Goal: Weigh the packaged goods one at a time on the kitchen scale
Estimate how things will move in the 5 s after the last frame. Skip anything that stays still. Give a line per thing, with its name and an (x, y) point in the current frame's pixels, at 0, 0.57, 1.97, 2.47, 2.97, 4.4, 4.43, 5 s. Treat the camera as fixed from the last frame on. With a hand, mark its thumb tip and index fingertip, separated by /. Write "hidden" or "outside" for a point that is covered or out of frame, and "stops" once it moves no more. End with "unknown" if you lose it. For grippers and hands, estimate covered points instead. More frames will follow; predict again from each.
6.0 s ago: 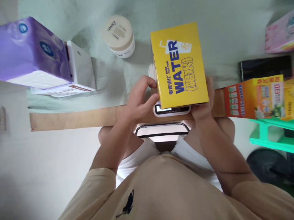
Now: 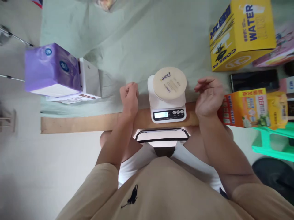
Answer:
cream Dove jar: (170, 84) (170, 84) (194, 65) (204, 62) (212, 60) stops
purple tissue pack: (52, 70) (52, 70) (52, 70) (52, 70) (52, 70) (103, 69) (117, 71) (169, 85)
left hand: (136, 80)/(130, 97) (134, 77)/(130, 98) (196, 76)/(191, 52) unknown
right hand: (219, 82)/(199, 82) (213, 83)/(192, 87) (184, 81)/(205, 58) unknown

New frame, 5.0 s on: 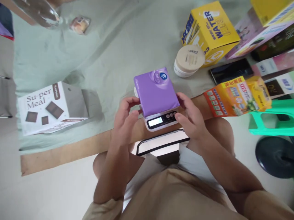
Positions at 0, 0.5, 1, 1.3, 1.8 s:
left hand: (138, 109)/(141, 102) (129, 109)/(114, 122) (135, 105)/(127, 103) (122, 101)/(125, 106) (126, 101)/(130, 102)
right hand: (174, 115)/(173, 95) (188, 96)/(183, 104) stops

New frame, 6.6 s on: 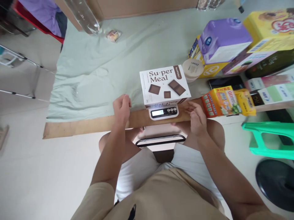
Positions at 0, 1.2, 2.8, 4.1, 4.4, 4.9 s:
white Super Meal box: (165, 86) (165, 86) (165, 86) (98, 117) (100, 115) (98, 113)
left hand: (127, 95)/(130, 107) (138, 107)/(129, 120) (135, 107)/(131, 119) (56, 145)/(77, 125) (59, 139)/(76, 122) (66, 159)/(58, 146)
right hand: (189, 109)/(186, 103) (189, 106)/(193, 117) (190, 108)/(194, 118) (106, 143)/(116, 115) (106, 144)/(115, 116) (164, 154)/(160, 138)

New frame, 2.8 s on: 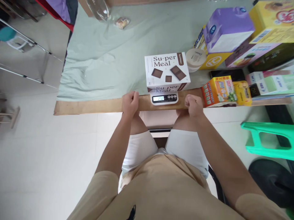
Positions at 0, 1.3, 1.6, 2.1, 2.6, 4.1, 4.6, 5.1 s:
white Super Meal box: (167, 72) (101, 97) (102, 96) (104, 94) stops
orange soap pack: (219, 91) (219, 91) (219, 91) (219, 91) (219, 91) (166, 65) (166, 67) (166, 70)
left hand: (137, 89)/(132, 101) (67, 113)/(85, 102) (70, 110)/(83, 99) (75, 125)/(69, 115) (194, 124)/(190, 103) (161, 78)/(163, 63) (156, 84)/(156, 73) (143, 92)/(135, 104)
right hand: (187, 92)/(191, 104) (109, 118)/(119, 96) (109, 120)/(119, 98) (160, 132)/(158, 119) (221, 117)/(231, 109) (166, 89)/(169, 64) (172, 89)/(173, 69) (188, 89)/(184, 92)

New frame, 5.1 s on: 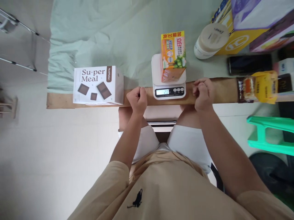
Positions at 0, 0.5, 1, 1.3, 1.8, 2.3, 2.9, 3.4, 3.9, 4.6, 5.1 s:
orange soap pack: (173, 55) (173, 55) (173, 55) (173, 55) (173, 55) (173, 55) (155, 52) (71, 77) (59, 79) (64, 77) (64, 77)
left hand: (144, 85)/(134, 100) (148, 87)/(140, 100) (149, 87)/(141, 100) (149, 87)/(142, 99) (150, 87)/(144, 100) (152, 85)/(150, 90) (147, 73)/(150, 51) outside/(57, 77) outside/(40, 79) (1, 109)/(36, 84) (165, 123)/(176, 118)
right hand: (200, 82)/(193, 86) (201, 81)/(193, 88) (198, 81)/(191, 88) (196, 82)/(189, 90) (190, 82)/(188, 91) (189, 82)/(189, 81) (145, 90)/(156, 52) (73, 115)/(79, 74) (60, 115)/(61, 80) (82, 119)/(79, 87) (216, 123)/(228, 109)

